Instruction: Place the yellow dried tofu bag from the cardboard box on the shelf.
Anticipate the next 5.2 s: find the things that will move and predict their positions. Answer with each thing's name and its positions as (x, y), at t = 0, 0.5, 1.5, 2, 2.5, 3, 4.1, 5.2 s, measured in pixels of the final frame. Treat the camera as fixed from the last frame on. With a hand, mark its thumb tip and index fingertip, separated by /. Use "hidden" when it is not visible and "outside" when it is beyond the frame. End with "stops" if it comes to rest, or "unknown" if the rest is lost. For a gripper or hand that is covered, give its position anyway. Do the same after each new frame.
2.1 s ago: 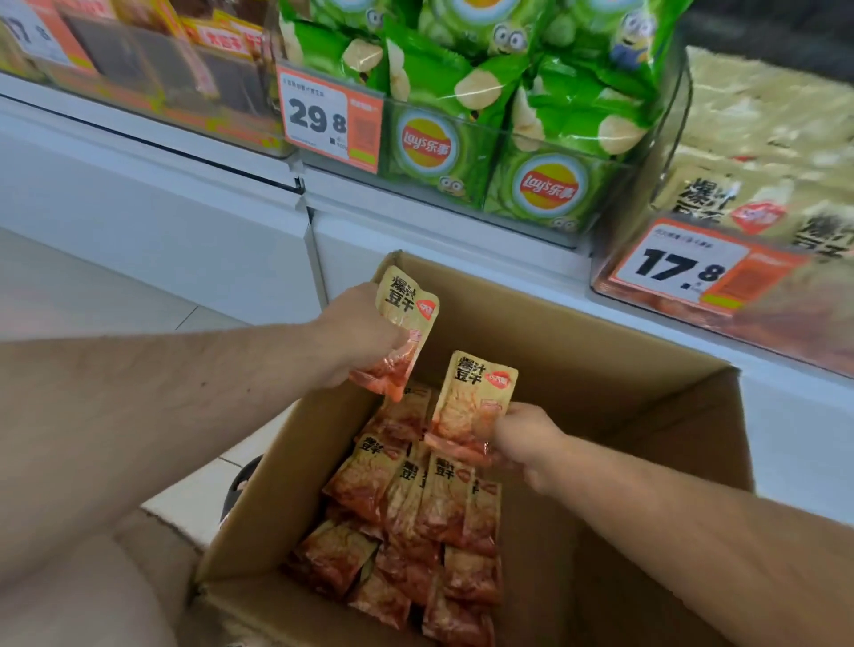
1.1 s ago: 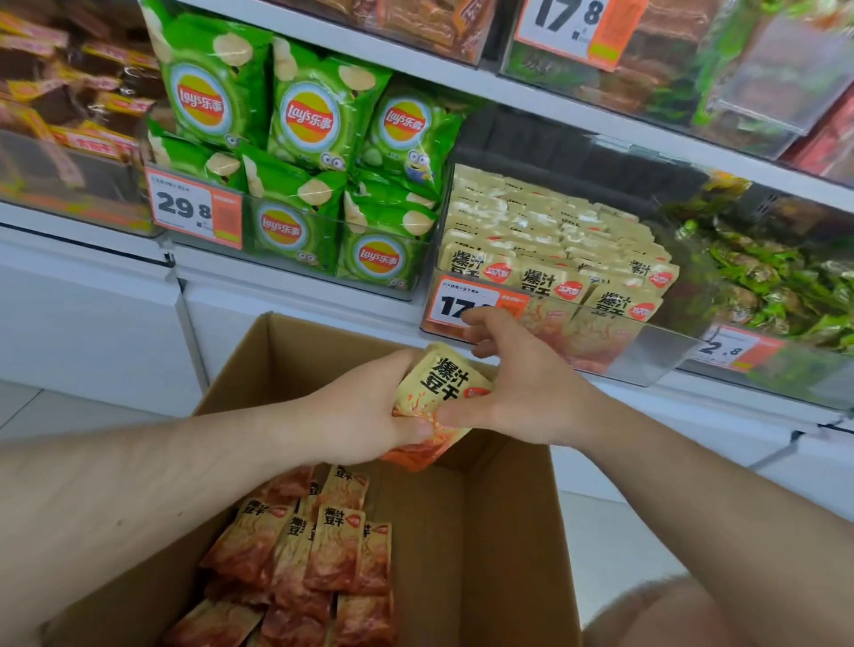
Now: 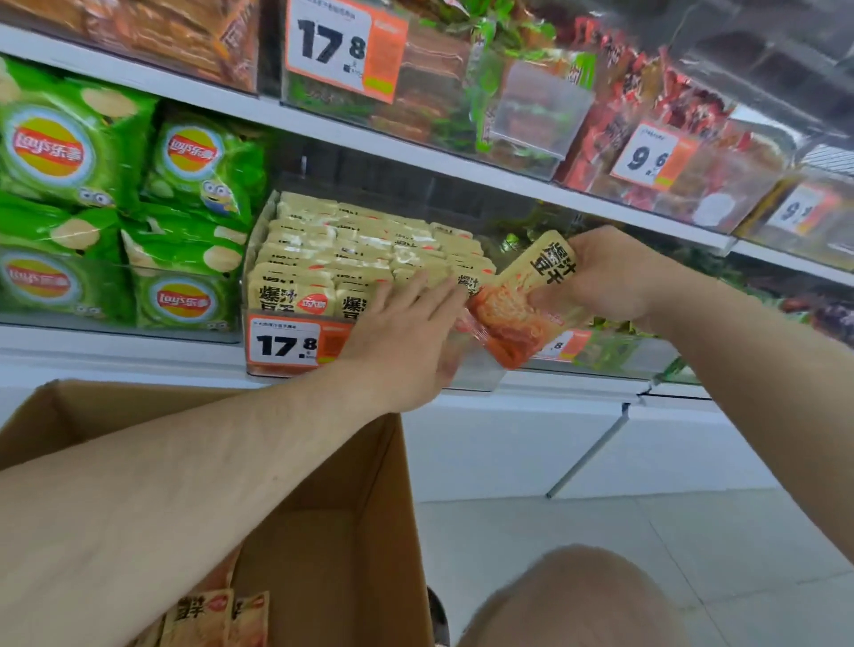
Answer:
yellow dried tofu bag: (522, 299) (496, 282) (467, 281) hidden hidden hidden hidden hidden
yellow dried tofu bag: (200, 622) (200, 622) (200, 622) (200, 622) (200, 622) (190, 635) (49, 522) (60, 509)
yellow dried tofu bag: hidden hidden hidden hidden hidden hidden outside (183, 565)
left hand: (447, 351)/(467, 271) (408, 337)/(453, 283) (407, 341)/(449, 281) (390, 362)/(428, 297) (168, 505)/(199, 431) (96, 552)/(119, 513) (46, 531)/(44, 511) (48, 526)/(66, 507)
right hand: (530, 302)/(536, 297) (497, 276)/(508, 262) (491, 289)/(482, 278) (462, 278)/(477, 261) (218, 428)/(228, 438) outside/(214, 589) outside/(120, 644) (213, 572)/(208, 568)

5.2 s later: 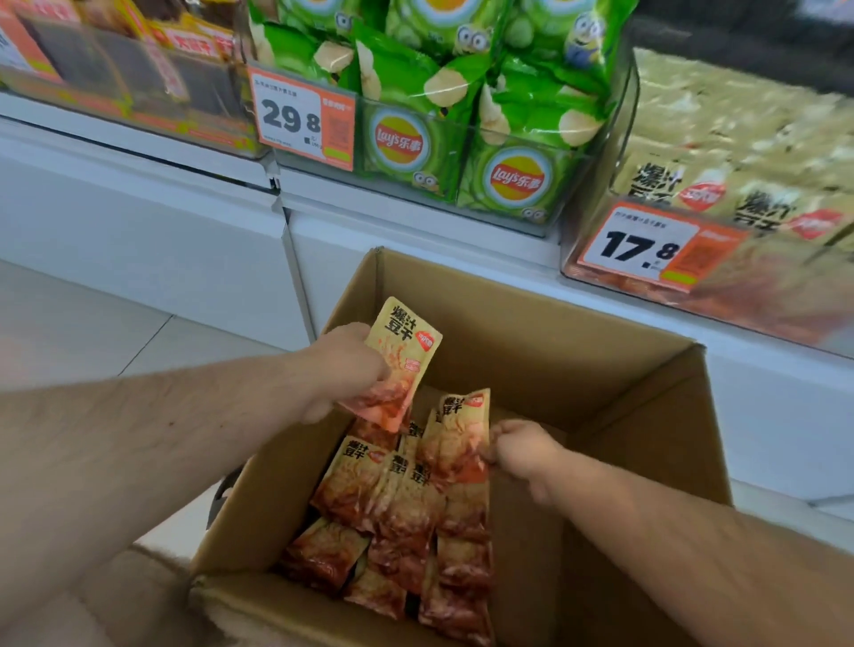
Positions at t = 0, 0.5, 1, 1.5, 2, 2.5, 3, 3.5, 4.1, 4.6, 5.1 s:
yellow dried tofu bag: (395, 362) (469, 345) hidden hidden hidden hidden hidden hidden hidden hidden hidden
yellow dried tofu bag: (456, 435) (510, 375) (558, 364) (646, 400) outside outside outside outside outside hidden hidden
yellow dried tofu bag: hidden hidden hidden hidden hidden hidden hidden hidden hidden (528, 541) (469, 500)
left hand: (387, 373)/(399, 361) (488, 321)/(530, 358) (567, 377)/(558, 339) (647, 435)/(650, 393) outside (814, 269)/outside (797, 256)/outside (791, 265)/outside (824, 280)/outside (577, 402)/(599, 341) (435, 415)/(437, 383)
right hand: (479, 450)/(478, 446) (539, 406)/(545, 406) (576, 374)/(607, 360) (639, 420)/(644, 380) outside outside outside outside outside (634, 332)/(641, 340) (456, 494)/(476, 497)

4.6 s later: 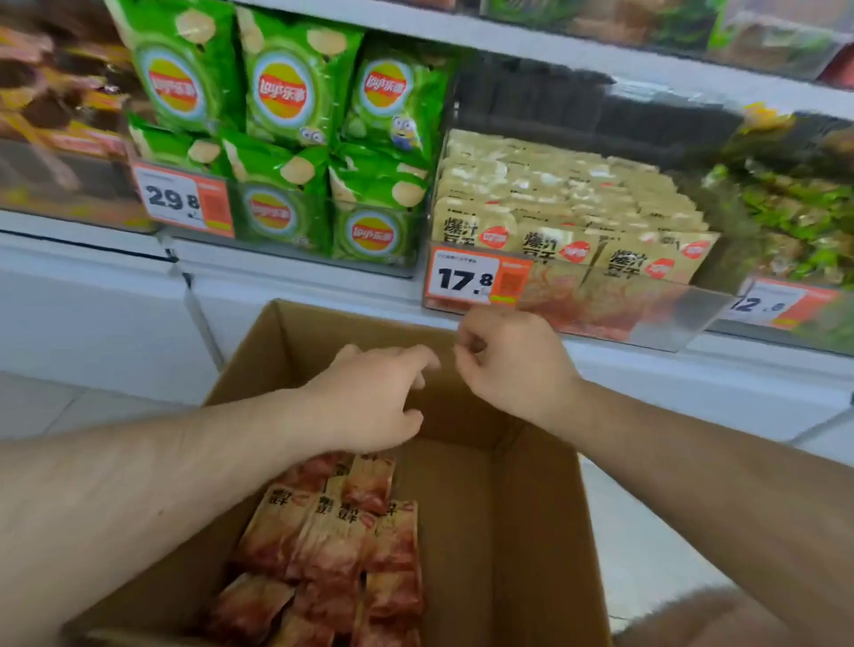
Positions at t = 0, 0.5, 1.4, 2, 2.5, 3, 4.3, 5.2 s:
yellow dried tofu bag: (394, 535) (391, 529) (309, 430) (292, 443) (306, 420) (361, 390) hidden hidden
yellow dried tofu bag: (368, 483) (368, 483) (370, 480) (370, 478) (396, 420) (406, 403) (714, 302) (693, 242)
left hand: (428, 407)/(446, 355) (333, 443)/(337, 414) (320, 422)/(319, 413) (300, 435)/(300, 423) (317, 411)/(317, 403) (412, 382)/(416, 380) (681, 288)/(666, 247) (606, 294)/(662, 219)
right hand: (466, 344)/(470, 349) (379, 525)/(401, 527) (324, 438)/(314, 442) (356, 480)/(378, 489) (406, 422)/(400, 423) (415, 409)/(420, 414) (719, 319)/(743, 287) (687, 256)/(702, 220)

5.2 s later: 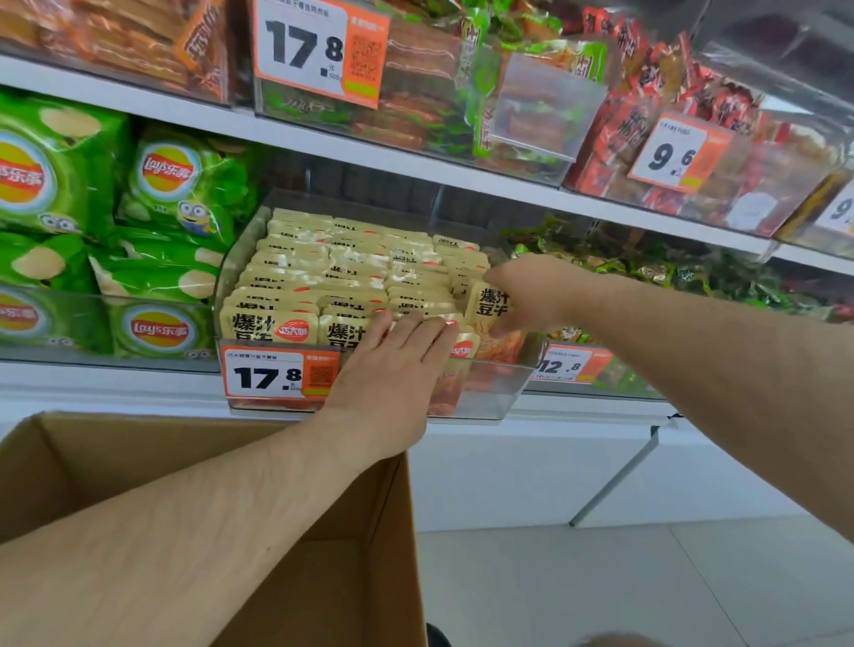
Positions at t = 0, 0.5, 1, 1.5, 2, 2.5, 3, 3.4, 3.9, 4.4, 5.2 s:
yellow dried tofu bag: (494, 320) (485, 337) (489, 342) (486, 368) hidden hidden hidden hidden hidden hidden hidden
yellow dried tofu bag: outside outside outside outside outside (190, 632) (95, 642) (109, 625) (155, 572) hidden hidden
yellow dried tofu bag: hidden hidden hidden hidden hidden outside outside outside (226, 579) (244, 525) (467, 390)
left hand: (419, 378)/(456, 305) (419, 379)/(455, 307) (431, 380)/(467, 301) (197, 571)/(227, 505) (119, 637)/(144, 591) (145, 630)/(124, 627) (106, 645)/(109, 626) (116, 626)/(125, 607) (187, 558)/(216, 580) (270, 536)/(275, 496) (458, 415)/(450, 369)
right hand: (491, 333)/(499, 300) (496, 336)/(489, 295) (512, 326)/(486, 275) (263, 544)/(260, 527) outside (198, 630)/(199, 629) outside outside (252, 544)/(258, 546) (262, 502)/(312, 470) (482, 402)/(482, 381)

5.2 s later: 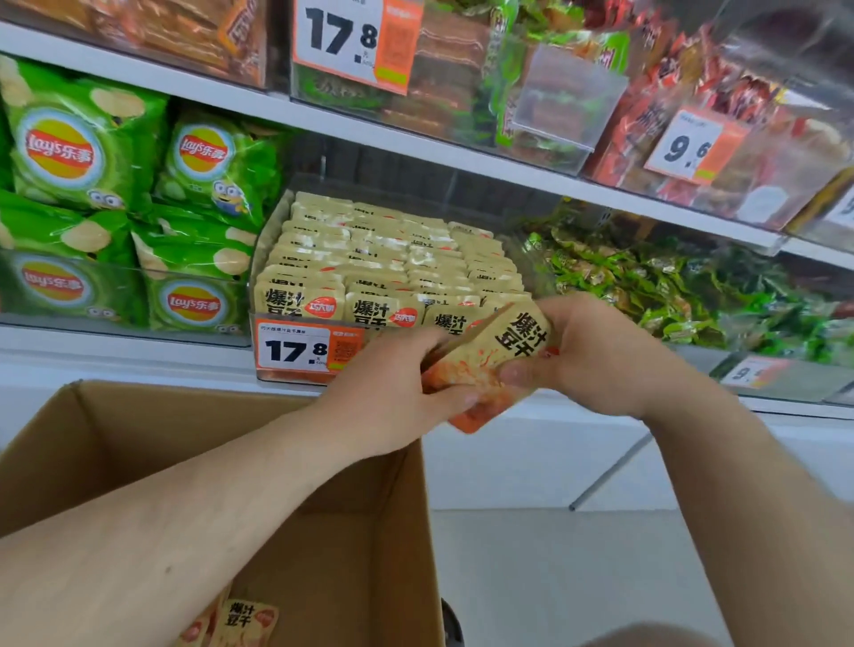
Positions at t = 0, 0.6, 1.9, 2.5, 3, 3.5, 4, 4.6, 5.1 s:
yellow dried tofu bag: (487, 363) (524, 290) (508, 336) hidden hidden hidden hidden hidden hidden
yellow dried tofu bag: (243, 624) (243, 624) (243, 624) outside (220, 623) (155, 613) (154, 611) (222, 496) hidden
yellow dried tofu bag: outside outside outside outside outside outside outside (227, 508) (244, 386)
left hand: (477, 387)/(469, 346) (424, 353)/(474, 299) (374, 395)/(396, 351) (165, 550)/(182, 527) (190, 591)/(179, 567) (166, 597)/(163, 589) (165, 595)/(167, 583) (223, 448)/(259, 461) (264, 355)/(279, 341)
right hand: (499, 376)/(500, 357) (517, 293)/(536, 265) (418, 387)/(400, 339) (239, 634)/(254, 608) (244, 613)/(244, 596) outside outside (257, 483)/(258, 483) (257, 380)/(262, 377)

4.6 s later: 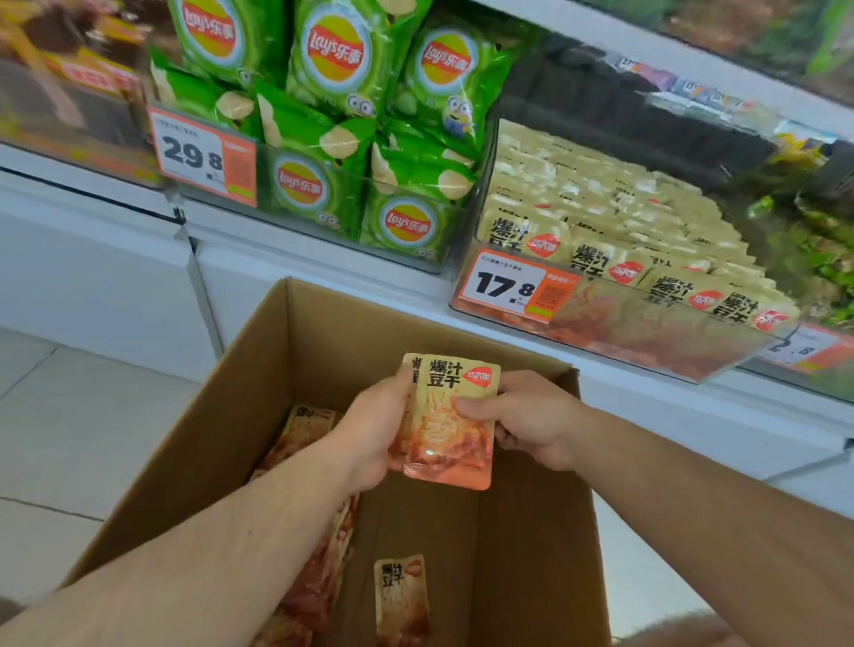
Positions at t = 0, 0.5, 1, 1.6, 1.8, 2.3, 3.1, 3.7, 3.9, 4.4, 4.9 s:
yellow dried tofu bag: (451, 422) (517, 319) (654, 226) (738, 186) (729, 195) (768, 186) (727, 197) (726, 188) (721, 187) (744, 178) (658, 103)
left hand: (415, 365)/(442, 384) (501, 285)/(510, 274) (595, 194)/(608, 190) (583, 163)/(570, 166) (578, 305)/(563, 284) (540, 317)/(559, 292) (582, 186)/(565, 174) (579, 204)/(551, 161) (587, 208)/(549, 161) (580, 208)/(539, 163) (581, 208)/(519, 190)
right hand: (450, 404)/(448, 404) (504, 310)/(506, 308) (633, 234)/(637, 246) (706, 197)/(706, 202) (703, 200)/(704, 209) (740, 192)/(732, 202) (695, 204)/(702, 213) (700, 195)/(703, 201) (696, 192)/(699, 196) (713, 191)/(716, 193) (629, 127)/(647, 125)

